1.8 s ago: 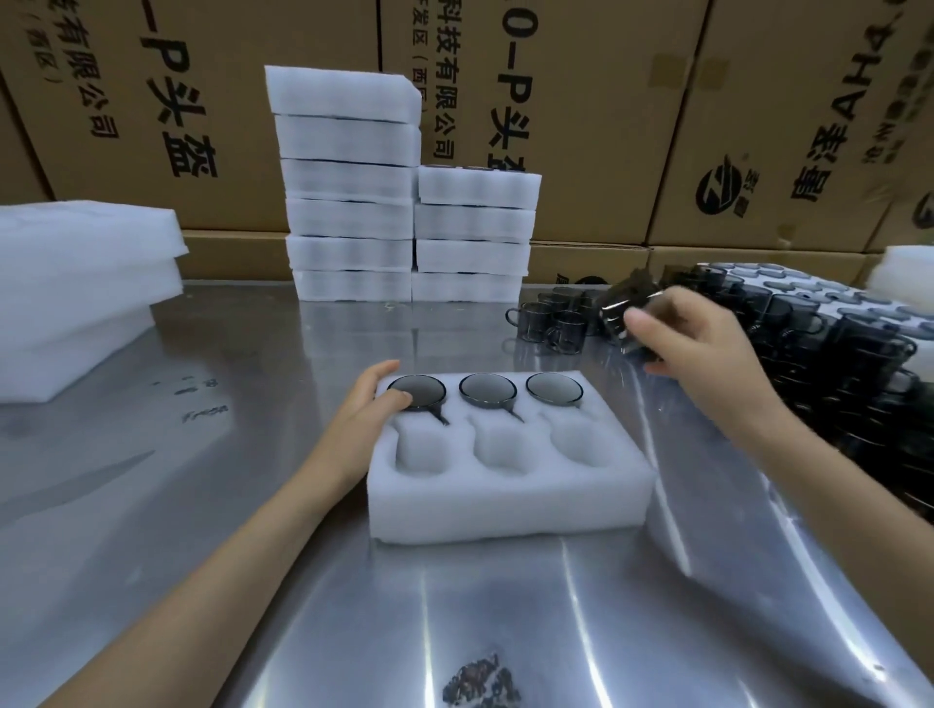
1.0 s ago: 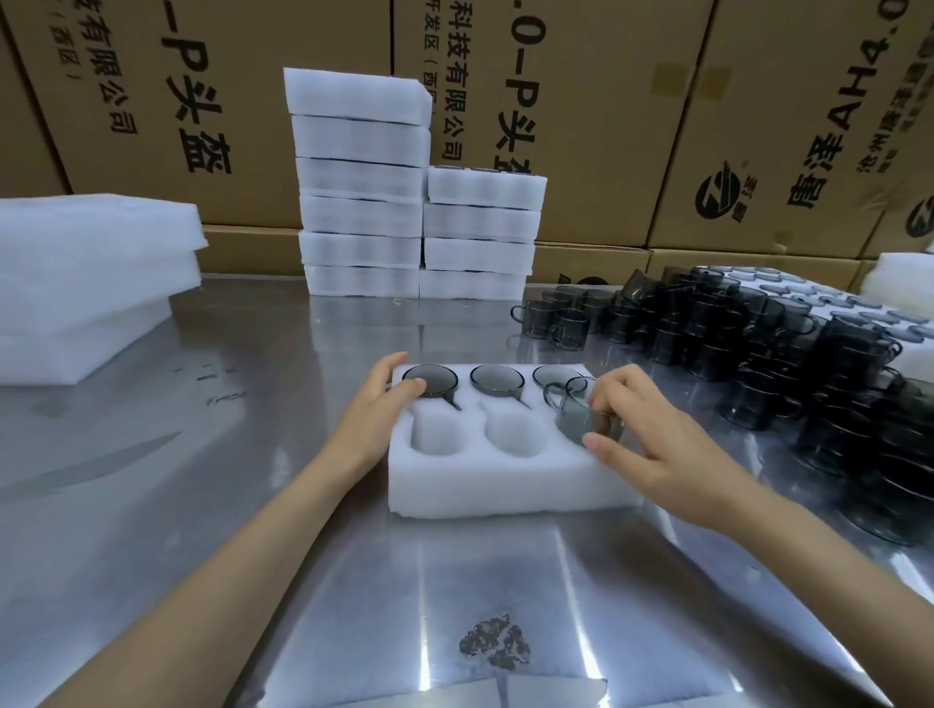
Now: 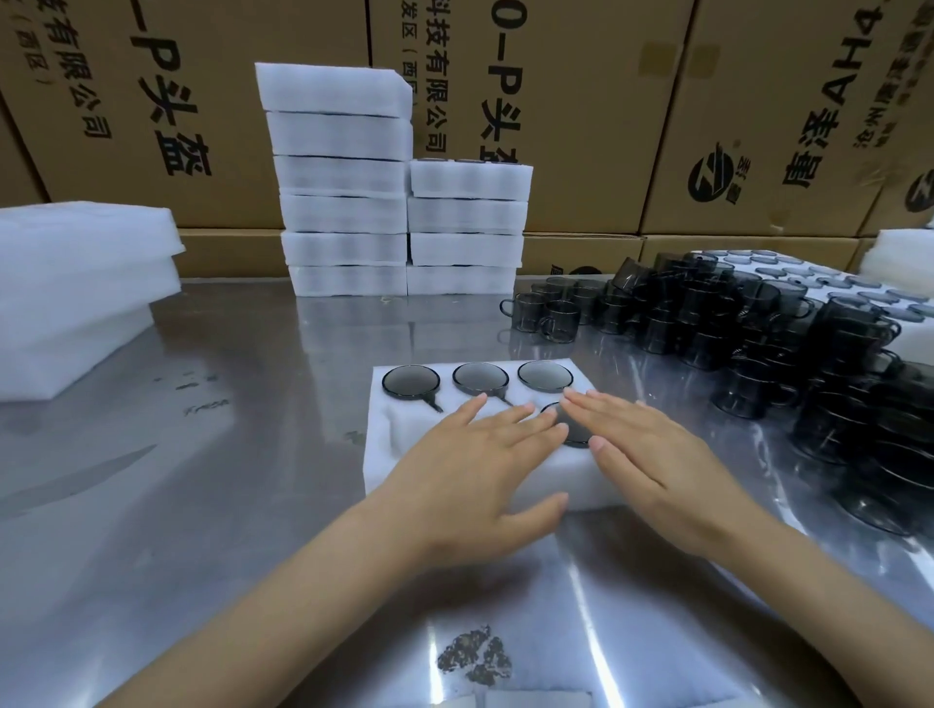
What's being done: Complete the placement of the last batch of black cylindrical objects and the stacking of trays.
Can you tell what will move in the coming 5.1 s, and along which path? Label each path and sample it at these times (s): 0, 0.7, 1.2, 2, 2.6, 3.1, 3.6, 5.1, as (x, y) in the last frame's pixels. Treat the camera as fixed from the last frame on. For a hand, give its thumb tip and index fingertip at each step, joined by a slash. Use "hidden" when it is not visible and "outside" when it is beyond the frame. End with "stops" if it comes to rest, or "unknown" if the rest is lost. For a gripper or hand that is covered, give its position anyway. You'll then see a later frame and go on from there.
dark glass cup: (560, 321) (560, 321) (560, 321) (614, 358) (479, 395) (490, 408) (493, 422) (497, 420)
left hand: (566, 495)/(572, 411) (453, 390)/(465, 393) (505, 477)/(469, 450) (442, 384)/(464, 379) (414, 371)/(454, 367) (447, 393)/(474, 367) (471, 424)/(483, 417) (339, 360)/(384, 369)
right hand: (595, 441)/(554, 395) (611, 379)/(611, 360) (568, 338)/(580, 306) (588, 340)/(626, 339) (454, 404)/(451, 368) (487, 396)/(481, 337) (487, 436)/(478, 380) (632, 311)/(637, 317)

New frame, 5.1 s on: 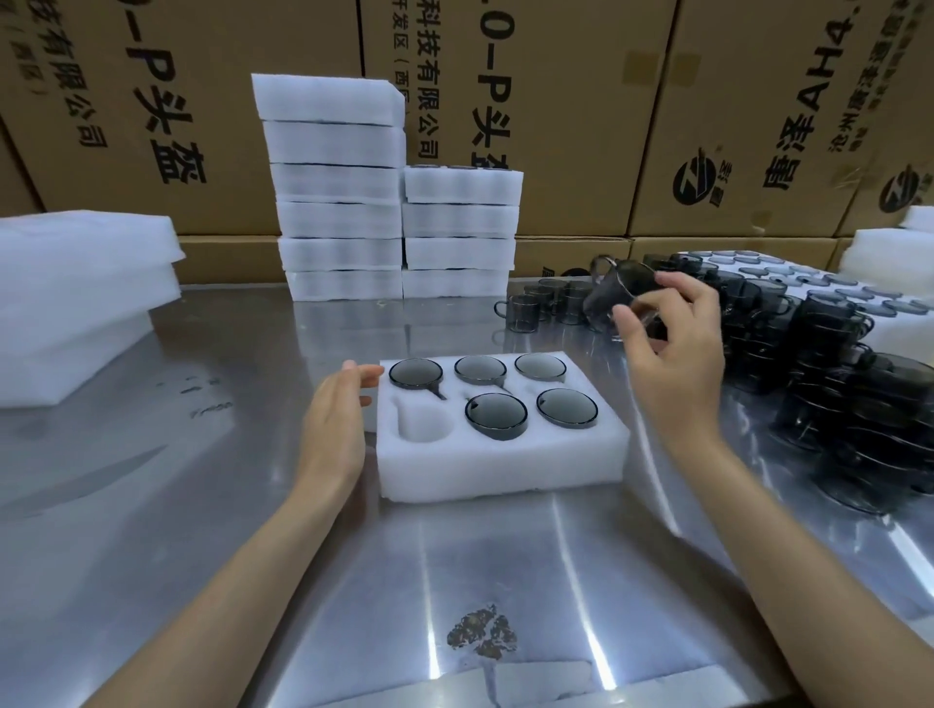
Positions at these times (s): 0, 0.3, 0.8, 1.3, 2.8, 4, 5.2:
white six-slot foam tray: (499, 426) (499, 426) (499, 426) (499, 426) (499, 426) (461, 268) (462, 137)
dark glass cup: (566, 407) (566, 407) (566, 407) (566, 407) (566, 407) (515, 222) hidden
dark glass cup: (496, 415) (496, 415) (496, 415) (496, 415) (496, 415) (472, 274) hidden
dark glass cup: (620, 299) (454, 356) (428, 399) (419, 403) (420, 418) (412, 284) hidden
left hand: (344, 359)/(387, 368) (345, 364)/(384, 361) (358, 368)/(397, 364) (366, 375)/(406, 367) (364, 389)/(359, 360) (410, 278)/(388, 239) (383, 318)/(394, 310)
right hand: (622, 308)/(627, 314) (443, 371)/(463, 357) (404, 405)/(429, 338) (393, 419)/(411, 362) (586, 371)/(586, 381) (488, 265)/(474, 271) (465, 120)/(472, 152)

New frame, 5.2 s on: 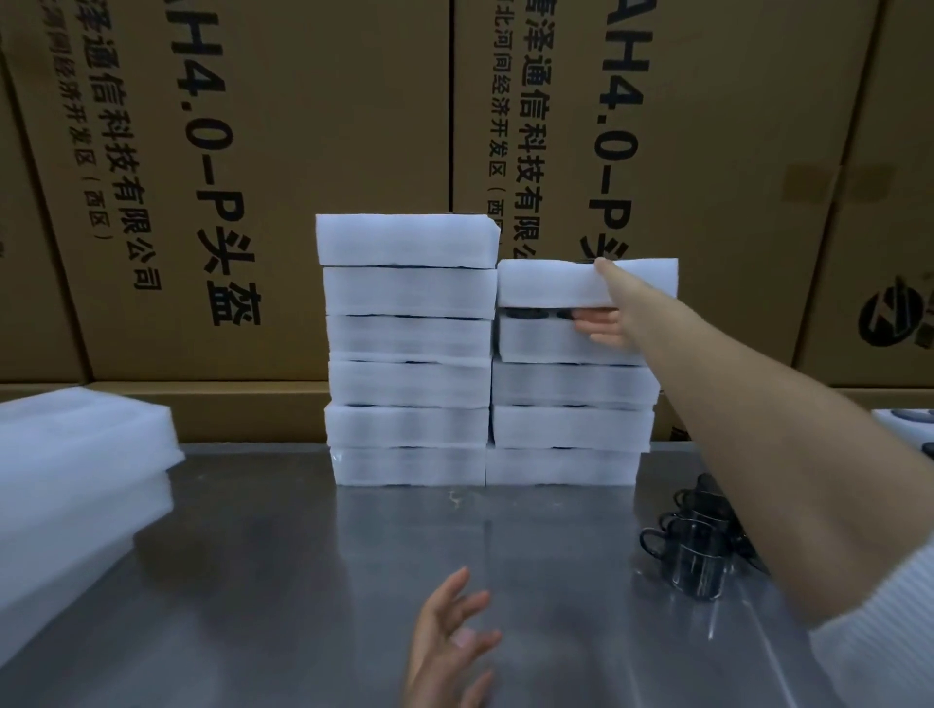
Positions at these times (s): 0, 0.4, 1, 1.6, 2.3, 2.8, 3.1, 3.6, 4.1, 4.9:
white six-slot foam tray: (73, 453) (73, 453) (73, 453) outside (119, 346) outside outside outside stops
dark glass cup: (695, 556) (695, 556) (695, 556) (695, 556) (695, 556) (695, 556) (695, 556) (695, 556) (698, 560) (721, 645)
left hand: (479, 680)/(489, 591) (489, 675)/(490, 588) (493, 684)/(514, 670) outside outside unknown
right hand: (589, 260)/(597, 300) (596, 287)/(583, 344) (567, 653)/outside outside outside outside outside (807, 677)/(810, 686) (693, 598)/(703, 557) (729, 630)/(744, 683)

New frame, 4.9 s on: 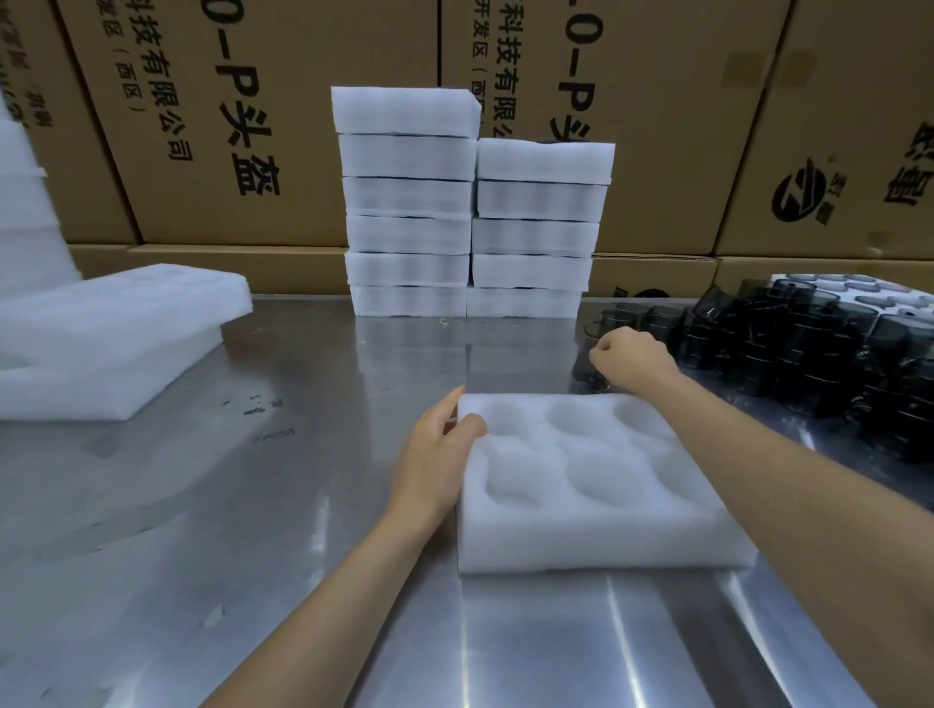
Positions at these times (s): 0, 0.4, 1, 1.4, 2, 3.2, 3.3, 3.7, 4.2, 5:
dark glass cup: (598, 366) (536, 373) (505, 405) (510, 409) (503, 421) (513, 416) stops
dark glass cup: hidden hidden hidden hidden hidden (835, 323) (833, 323) (708, 325) (597, 403) (594, 410)
left hand: (479, 427)/(491, 424) (469, 406)/(495, 378) (461, 394)/(474, 377) (472, 393)/(476, 361) (477, 419)/(516, 397) (486, 446)/(497, 386) (486, 447)/(496, 386) (488, 444)/(499, 385) (488, 443)/(497, 385) (556, 429)/(572, 354)
right hand: (600, 351)/(602, 372) (535, 349)/(547, 380) (488, 399)/(507, 410) (553, 349)/(522, 329) (517, 413)/(495, 389) (797, 357)/(808, 318) (795, 355)/(807, 317) (675, 314)/(703, 312) (552, 404)/(572, 356) (642, 367)/(600, 355)

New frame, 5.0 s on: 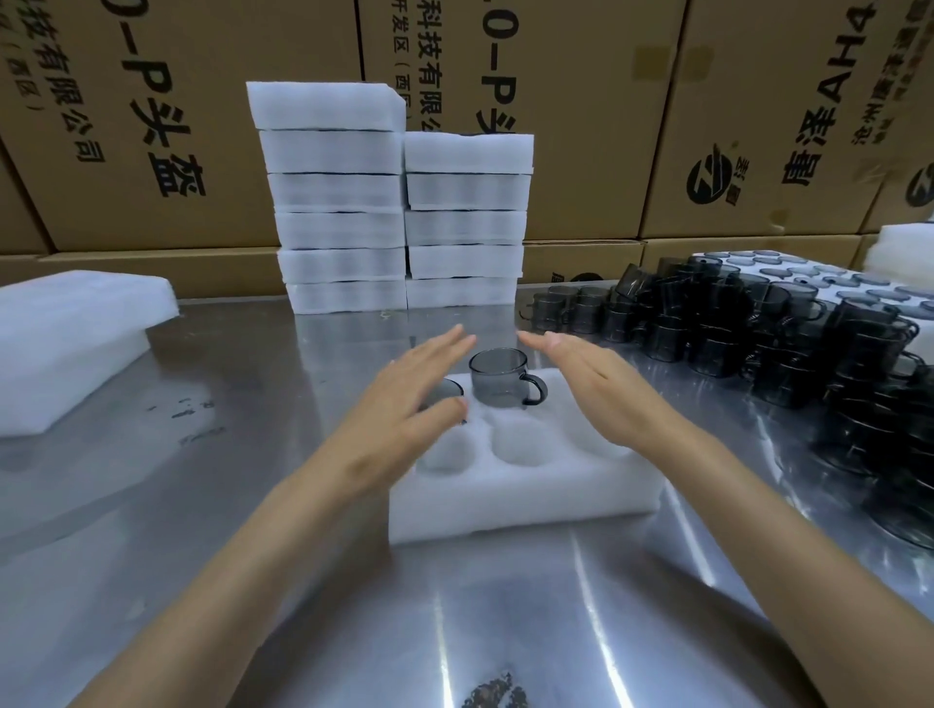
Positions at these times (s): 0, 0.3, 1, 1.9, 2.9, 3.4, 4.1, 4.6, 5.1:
dark glass cup: hidden hidden hidden hidden (763, 301) (650, 292) (575, 370) (577, 369) (578, 385)
left hand: (464, 398)/(481, 329) (495, 433)/(512, 368) (493, 444)/(515, 390) (419, 406)/(410, 361) (433, 415)/(427, 368) (434, 413)/(426, 369) (433, 409)/(421, 364) (434, 415)/(424, 365) (529, 396)/(533, 330)
right hand: (548, 338)/(514, 331) (548, 340)/(508, 350) (543, 364)/(518, 388) (715, 341)/(722, 322) (761, 318)/(756, 315) (663, 290)/(649, 274) (591, 357)/(562, 339) (588, 363)/(562, 341) (619, 356)/(589, 330)

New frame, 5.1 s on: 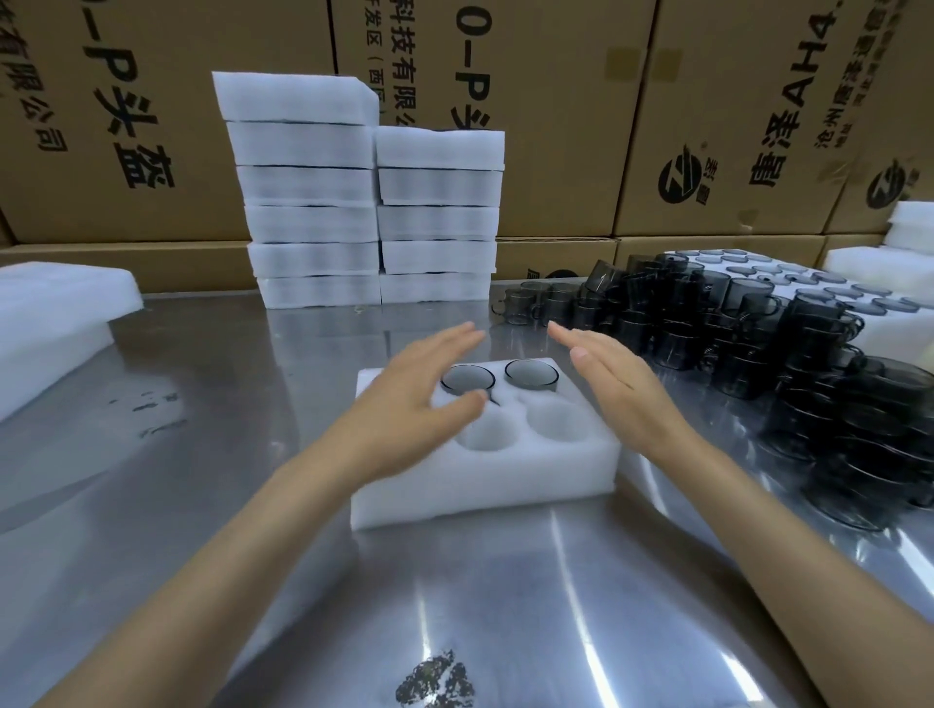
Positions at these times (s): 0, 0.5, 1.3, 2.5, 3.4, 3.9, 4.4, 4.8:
dark glass cup: (750, 299) (750, 299) (745, 294) (409, 338) (376, 422) (378, 423) (380, 435) (389, 435)
left hand: (484, 386)/(490, 321) (536, 411)/(529, 370) (416, 401)/(437, 403) (405, 401)/(380, 325) (438, 454)/(392, 356) (421, 466)/(396, 374) (380, 491)/(394, 415) (374, 469)/(389, 403)
right hand: (575, 348)/(549, 323) (556, 364)/(530, 354) (738, 298)/(760, 295) (470, 341)/(448, 340) (412, 426)/(415, 426) (402, 428)/(389, 414) (407, 441)/(385, 394) (394, 440)/(391, 395)

